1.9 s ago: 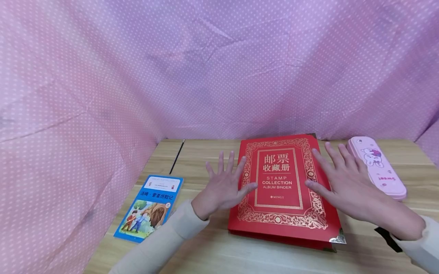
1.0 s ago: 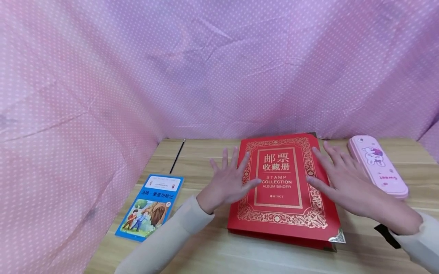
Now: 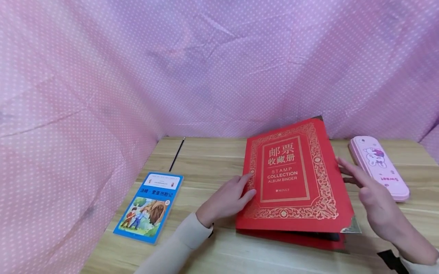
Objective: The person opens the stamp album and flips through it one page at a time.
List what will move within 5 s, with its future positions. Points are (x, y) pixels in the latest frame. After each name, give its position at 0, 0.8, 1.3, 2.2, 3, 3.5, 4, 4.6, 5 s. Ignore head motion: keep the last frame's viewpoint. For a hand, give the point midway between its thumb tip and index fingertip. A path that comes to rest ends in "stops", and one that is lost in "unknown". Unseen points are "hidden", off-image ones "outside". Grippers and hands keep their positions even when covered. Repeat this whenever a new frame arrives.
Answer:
red stamp album binder: (291, 183) (295, 190) (281, 190) (272, 192) stops
left hand: (254, 186) (280, 153) (218, 149) (188, 184) (202, 205) stops
right hand: (351, 172) (307, 177) (267, 200) (351, 228) (350, 226) (351, 225) (345, 214) (327, 198) (308, 187)

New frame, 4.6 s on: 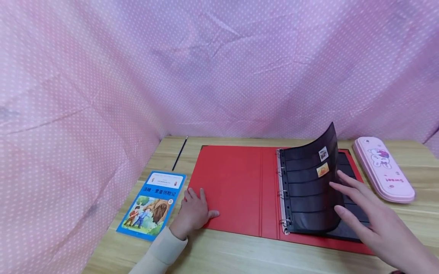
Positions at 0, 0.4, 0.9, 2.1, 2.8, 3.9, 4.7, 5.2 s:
left hand: (207, 206) (207, 206) (206, 194) (232, 199) (227, 198) (219, 202) stops
right hand: (334, 198) (315, 187) (283, 191) (284, 202) (280, 172) (350, 219) (355, 214) (349, 190)

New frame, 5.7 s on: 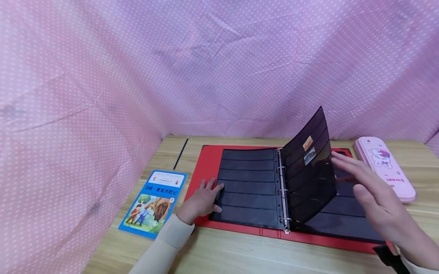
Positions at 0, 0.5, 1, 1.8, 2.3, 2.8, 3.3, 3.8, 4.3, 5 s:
left hand: (220, 201) (220, 185) (225, 175) (232, 196) (225, 194) (219, 198) stops
right hand: (347, 170) (301, 190) (276, 213) (282, 201) (281, 180) (277, 174) (333, 201) (355, 211) (355, 204) (340, 173)

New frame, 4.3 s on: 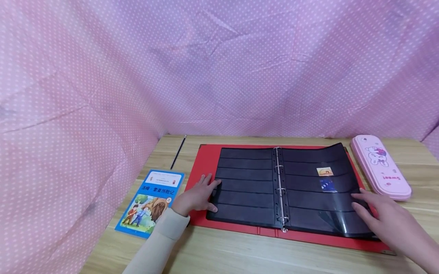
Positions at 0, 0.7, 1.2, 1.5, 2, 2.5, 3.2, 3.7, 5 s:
right hand: (352, 203) (337, 173) (330, 163) (295, 183) (275, 212) (279, 203) (272, 199) (277, 169) (349, 220)

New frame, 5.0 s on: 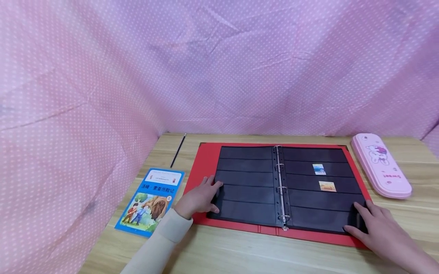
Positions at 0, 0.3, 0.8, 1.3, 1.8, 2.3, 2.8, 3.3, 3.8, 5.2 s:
left hand: (218, 200) (218, 200) (218, 200) (219, 200) (218, 200) (218, 200) (218, 200) (218, 199) (219, 173) (224, 194)
right hand: (350, 218) (351, 214) (352, 209) (338, 200) (333, 175) (339, 169) (297, 182) (276, 201) (271, 209) (274, 197)

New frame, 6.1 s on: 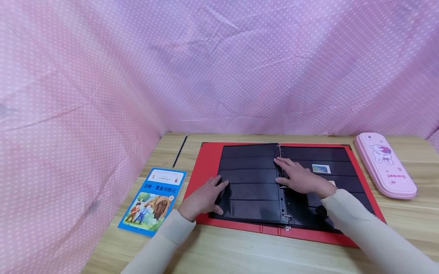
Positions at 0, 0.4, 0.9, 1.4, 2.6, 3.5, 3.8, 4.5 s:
left hand: (224, 199) (222, 202) (222, 202) (222, 202) (222, 201) (222, 201) (219, 179) (236, 195)
right hand: (276, 170) (302, 180) (349, 220) (356, 215) (342, 181) (317, 173) (287, 196) (274, 212)

